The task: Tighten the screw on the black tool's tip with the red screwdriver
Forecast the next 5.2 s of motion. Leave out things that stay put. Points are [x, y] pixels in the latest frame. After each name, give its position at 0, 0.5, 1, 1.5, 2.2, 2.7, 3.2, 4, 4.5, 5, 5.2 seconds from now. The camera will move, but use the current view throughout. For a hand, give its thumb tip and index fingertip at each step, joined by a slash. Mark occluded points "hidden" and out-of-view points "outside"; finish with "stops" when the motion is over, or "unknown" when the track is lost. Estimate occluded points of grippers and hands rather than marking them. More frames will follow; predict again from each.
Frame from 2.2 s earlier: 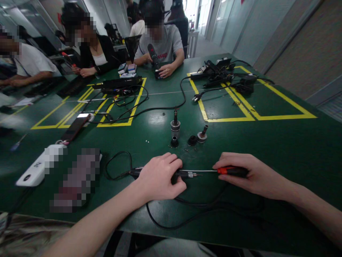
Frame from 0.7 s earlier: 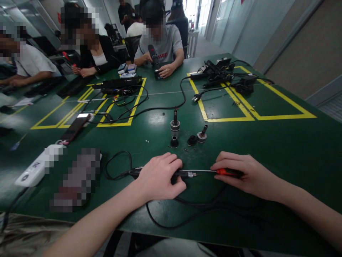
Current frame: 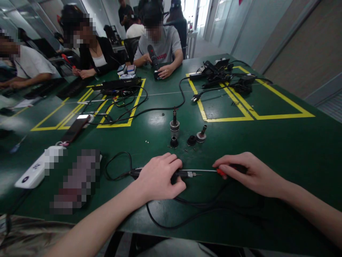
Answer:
right hand: [216, 167]/[212, 173] [214, 167]/[210, 171] [215, 171]/[210, 171] [215, 170]/[209, 171] [217, 170]/[210, 175] [215, 172]/[208, 171] [217, 170]/[210, 168] [216, 174]/[209, 173] stops

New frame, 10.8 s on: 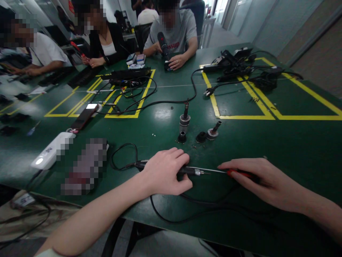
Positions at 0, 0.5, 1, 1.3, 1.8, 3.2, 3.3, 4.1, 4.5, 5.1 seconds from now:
right hand: [229, 172]/[216, 170] [228, 171]/[214, 168] [227, 173]/[219, 169] [227, 170]/[219, 174] [225, 167]/[217, 172] [221, 171]/[216, 175] [224, 169]/[217, 172] [226, 174]/[213, 174] [228, 172]/[218, 168] [221, 172]/[218, 172]

